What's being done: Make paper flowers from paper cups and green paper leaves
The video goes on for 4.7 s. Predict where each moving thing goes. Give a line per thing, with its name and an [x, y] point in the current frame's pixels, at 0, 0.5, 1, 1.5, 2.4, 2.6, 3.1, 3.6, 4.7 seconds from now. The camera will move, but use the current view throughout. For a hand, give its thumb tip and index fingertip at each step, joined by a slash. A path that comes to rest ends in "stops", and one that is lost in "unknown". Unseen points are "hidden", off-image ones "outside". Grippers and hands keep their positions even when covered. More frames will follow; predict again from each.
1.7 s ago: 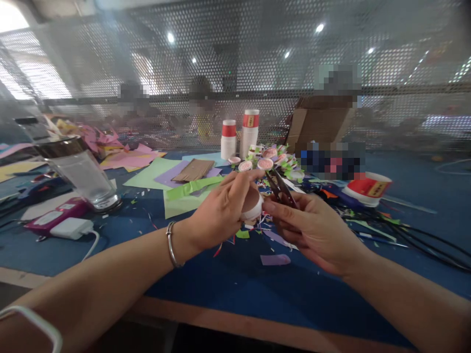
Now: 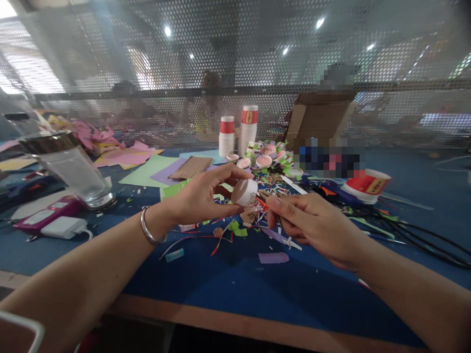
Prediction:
white paper cup base with cardboard disc: [244, 192] [243, 195] [237, 189] [255, 195] [257, 204] [255, 205] [257, 214] [245, 182] [246, 187]
small dark thread snips: [266, 199] [264, 203] [262, 199] [276, 196] [284, 198] [282, 200] [285, 204] [276, 198] [271, 196]
left hand: [244, 212]/[251, 183] [240, 211]/[254, 183] [235, 202]/[243, 182] [264, 219]/[261, 182] [266, 205]/[256, 196] [268, 206]/[254, 200] [263, 224]/[246, 213] [252, 202]/[248, 170] [244, 200]/[262, 181]
right hand: [266, 194]/[273, 230] [264, 199]/[279, 235] [262, 193]/[277, 227] [266, 189]/[269, 204] [259, 205]/[266, 204] [258, 206]/[267, 208] [258, 213]/[266, 210] [272, 194]/[269, 207] [263, 202]/[289, 229]

